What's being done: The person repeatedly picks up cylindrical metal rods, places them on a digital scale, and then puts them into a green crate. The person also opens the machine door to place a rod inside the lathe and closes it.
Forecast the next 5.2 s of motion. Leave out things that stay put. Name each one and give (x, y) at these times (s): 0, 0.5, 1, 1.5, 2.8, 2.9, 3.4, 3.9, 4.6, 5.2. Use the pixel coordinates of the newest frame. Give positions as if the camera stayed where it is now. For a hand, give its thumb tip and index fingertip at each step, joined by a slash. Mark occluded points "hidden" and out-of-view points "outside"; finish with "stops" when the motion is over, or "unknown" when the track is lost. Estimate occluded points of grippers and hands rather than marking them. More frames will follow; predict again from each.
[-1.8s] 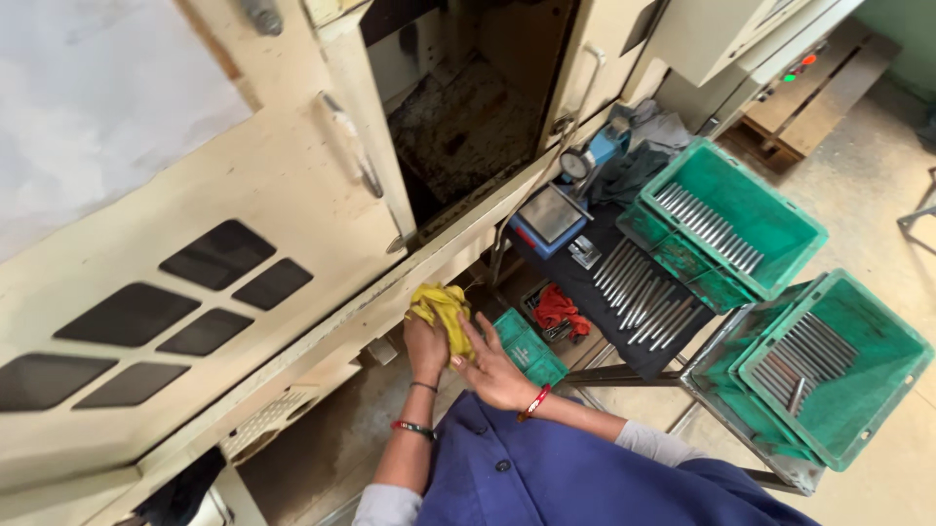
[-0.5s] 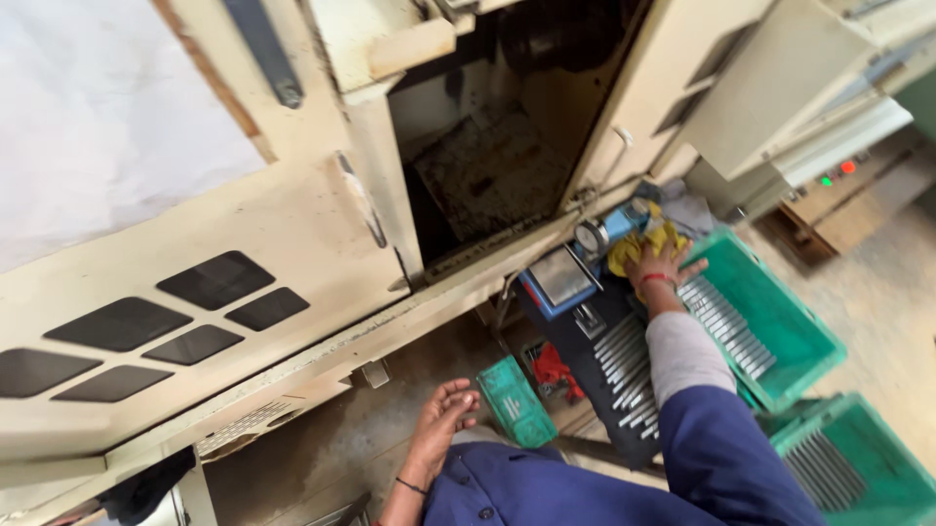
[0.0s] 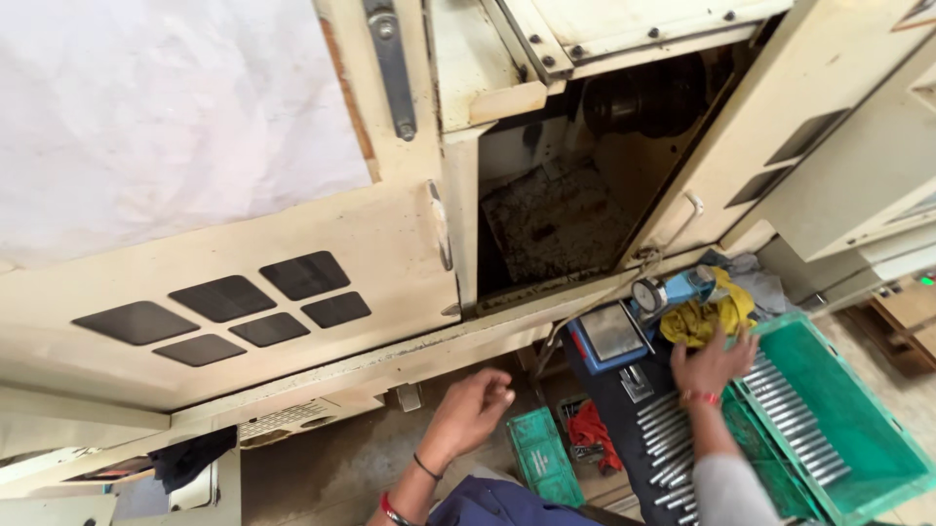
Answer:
cream sliding machine door: (219, 241) (219, 241) (219, 241) (219, 241) (177, 251) (182, 251) (219, 244) (306, 208) (306, 205) (232, 235)
cylindrical steel rod: (658, 405) (658, 405) (658, 405) hidden (516, 392) (524, 382) (567, 377) (619, 438) (881, 472) (618, 371)
left hand: (510, 396)/(503, 381) (810, 515)/(828, 457) (807, 506)/(812, 448) (617, 383)/(588, 316) (454, 249)/(439, 255) (453, 251)/(437, 259) (449, 253)/(427, 240) (444, 250)/(423, 250) (443, 253)/(422, 251) (450, 250)/(432, 254)
right hand: (680, 341)/(716, 314) (639, 381)/(661, 376) (647, 391)/(664, 396) (662, 384)/(677, 396) (500, 394)/(498, 389) (511, 384)/(511, 377) (573, 379)/(572, 370) (639, 437)/(632, 434) (851, 461)/(872, 478) (638, 371)/(626, 367)

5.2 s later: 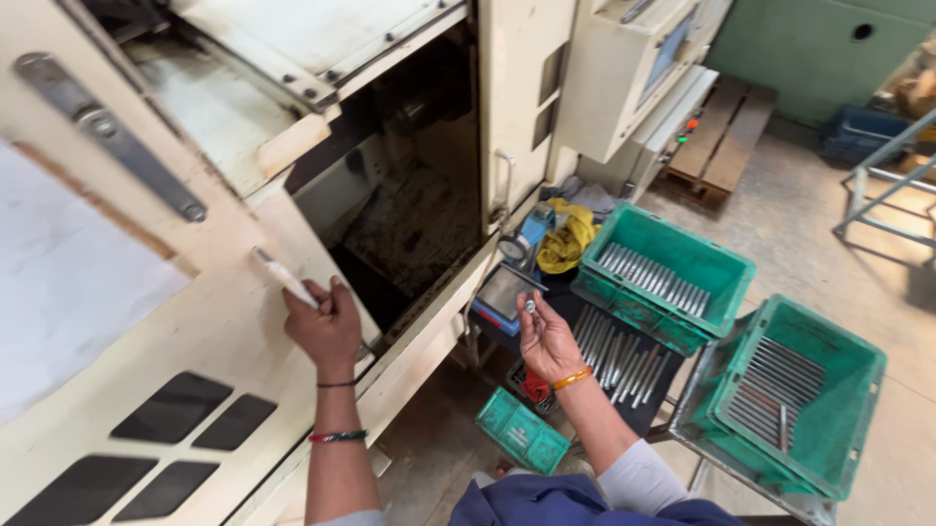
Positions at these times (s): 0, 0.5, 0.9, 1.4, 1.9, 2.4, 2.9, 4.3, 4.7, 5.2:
cream sliding machine door: (80, 383) (56, 398) (59, 395) outside outside outside outside outside outside outside
cylindrical steel rod: (531, 308) (518, 328) (452, 420) (440, 525) outside outside outside hidden (93, 332) (33, 339)
cylindrical steel rod: hidden hidden hidden hidden hidden hidden hidden hidden (61, 330) (65, 362)
left hand: (334, 277)/(318, 289) (335, 278)/(322, 295) (334, 279)/(321, 296) (333, 281)/(317, 289) (327, 286)/(314, 293) (304, 309)/(301, 324) (140, 435)/(134, 445) outside outside outside
right hand: (541, 294)/(531, 296) (528, 307)/(507, 318) (458, 408)/(452, 415) (418, 499)/(445, 523) (400, 519)/outside outside (398, 510)/(394, 496) outside/(51, 343) (73, 309)/(102, 292) (34, 327)/(56, 296)

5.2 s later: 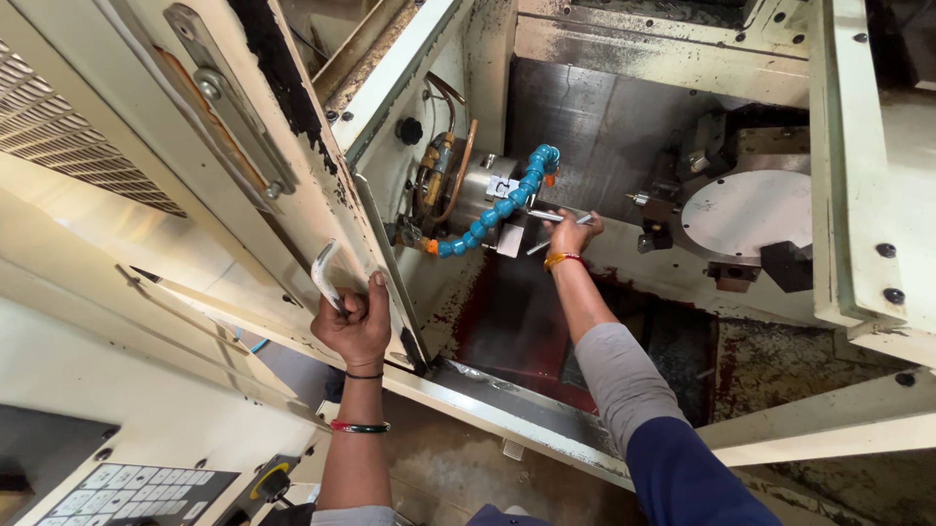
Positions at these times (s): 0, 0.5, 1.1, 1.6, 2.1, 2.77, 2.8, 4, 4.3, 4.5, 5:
cream sliding machine door: (202, 205) (202, 207) (225, 213) (250, 210) (332, 186) (365, 189) (370, 188) (411, 271) (501, 317) (536, 324) (551, 320)
cylindrical steel rod: (559, 218) (541, 214) (544, 214) (545, 212) (535, 224) (535, 224) (535, 224) hidden hidden hidden hidden
cylindrical steel rod: (546, 243) (514, 259) (522, 267) (522, 269) (431, 404) hidden hidden outside outside outside outside
left hand: (374, 275)/(357, 308) (374, 274)/(359, 308) (375, 273)/(360, 301) (379, 270)/(364, 302) (387, 272)/(369, 287) (397, 322)/(358, 307) (399, 325)/(358, 309) (677, 507)/(638, 470) outside outside outside
right hand: (566, 209)/(595, 204) (539, 207)/(568, 199) (534, 226)/(560, 206) (533, 224)/(561, 204) (420, 408)/(418, 414) outside outside outside outside outside outside

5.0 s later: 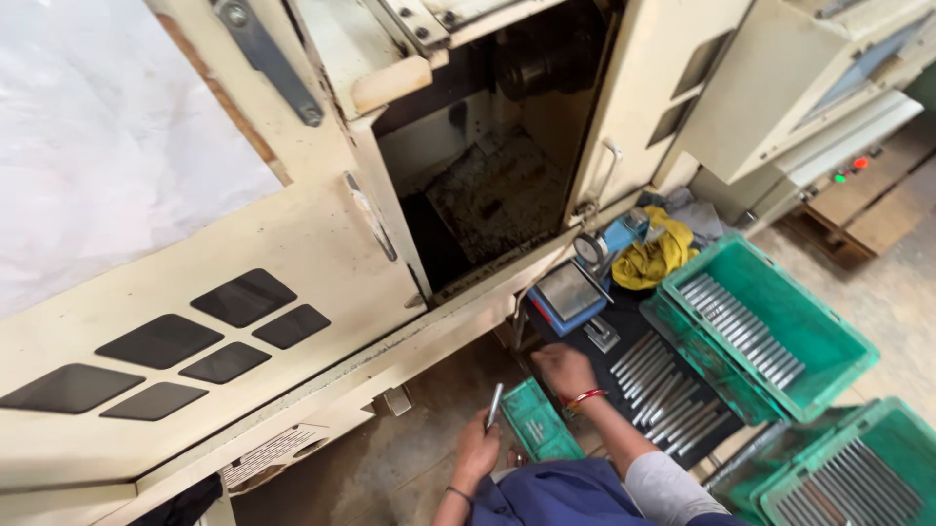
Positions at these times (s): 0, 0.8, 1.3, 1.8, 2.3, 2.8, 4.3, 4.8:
cylindrical steel rod: (493, 408) (492, 402) (496, 402) (486, 361) (419, 331) (435, 354) (486, 367) (490, 376)
wide metal snap gauge: (601, 335) (598, 326) (598, 330) (529, 362) (467, 335) (474, 345) (493, 367) (490, 377)
slotted metal snap gauge: (598, 332) (595, 324) (595, 328) (537, 348) (512, 337) (497, 385) hidden hidden
left hand: (495, 423)/(494, 411) (501, 413)/(495, 411) (505, 413)/(501, 413) (499, 369)/(492, 372) (448, 331)/(439, 332) (470, 354)/(451, 359) (478, 386)/(469, 365) (477, 384)/(473, 383)
right hand: (531, 351)/(542, 344) (581, 336)/(609, 318) (583, 341)/(605, 320) (525, 359)/(524, 346) (503, 313)/(501, 323) (490, 342)/(470, 357) (486, 332)/(485, 368) (479, 343)/(486, 381)

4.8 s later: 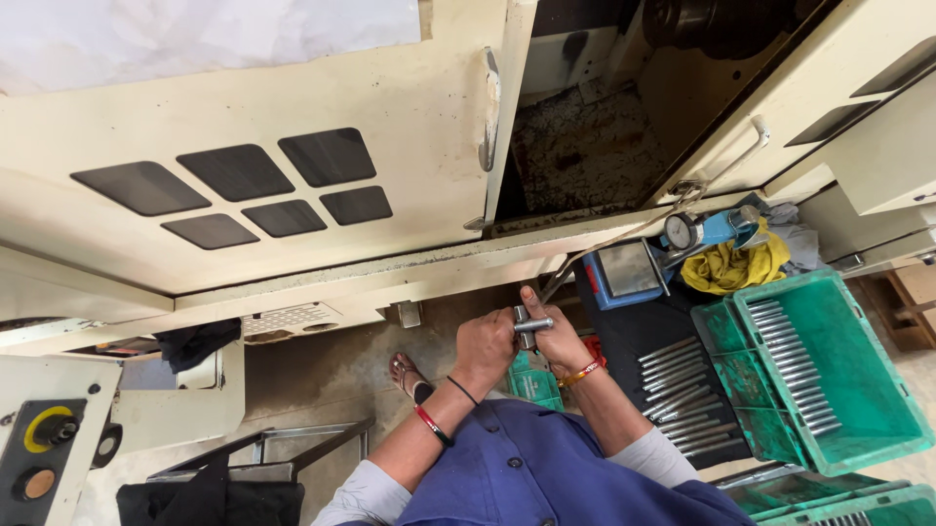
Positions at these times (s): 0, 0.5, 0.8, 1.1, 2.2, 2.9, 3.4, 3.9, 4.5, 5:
cylindrical steel rod: (528, 326) (540, 354) (543, 362) (541, 370) (465, 308) (477, 294) (489, 298) (519, 309) (522, 316) (521, 320)
wide metal snap gauge: (524, 327) (534, 351) (535, 355) (523, 354) (564, 310) (547, 340) (535, 340) hidden hidden hidden
left hand: (511, 328)/(509, 326) (559, 379)/(522, 370) (560, 381)/(525, 378) (556, 381)/(522, 392) (505, 318)/(484, 333) (510, 324)/(486, 313) (496, 318)/(496, 299) (503, 326)/(506, 303) (499, 330)/(506, 309) (502, 333)/(496, 324)
right hand: (528, 291)/(520, 329) (527, 318)/(522, 352) (528, 332)/(526, 344) (516, 337)/(523, 356) (580, 294)/(574, 293) (536, 304)/(528, 304) (532, 295)/(519, 313) (532, 297)/(513, 314) (527, 299)/(512, 316) (521, 304)/(513, 323)

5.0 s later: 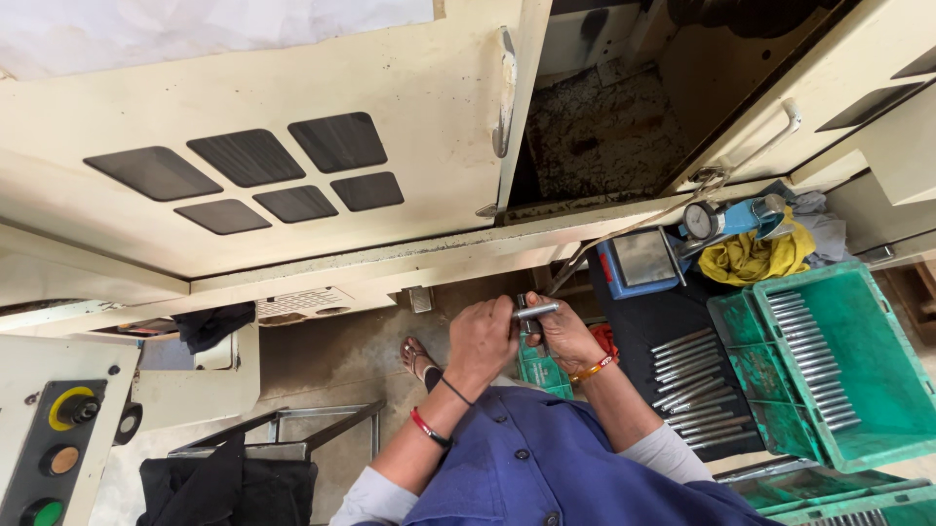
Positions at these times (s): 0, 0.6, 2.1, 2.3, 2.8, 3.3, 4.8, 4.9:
cylindrical steel rod: (532, 311) (524, 329) (560, 367) (533, 342) (534, 349) (531, 344) (631, 280) (646, 267)
wide metal snap gauge: hidden hidden hidden hidden (650, 328) (679, 308) stops
slotted metal snap gauge: (524, 316) (514, 324) (544, 359) (565, 360) (634, 332) (666, 317) hidden hidden
left hand: (512, 324)/(507, 314) (516, 337)/(515, 335) (565, 376)/(546, 375) (538, 347)/(527, 352) (540, 351)/(532, 358) (538, 348)/(528, 356) (621, 289)/(625, 277) (633, 276)/(637, 257)
right hand: (533, 294)/(524, 313) (519, 306)/(520, 331) (539, 335)/(535, 342) (565, 327)/(569, 344) (649, 322)/(638, 326) (685, 293)/(680, 298) (639, 266)/(650, 253) (640, 263)/(650, 251)

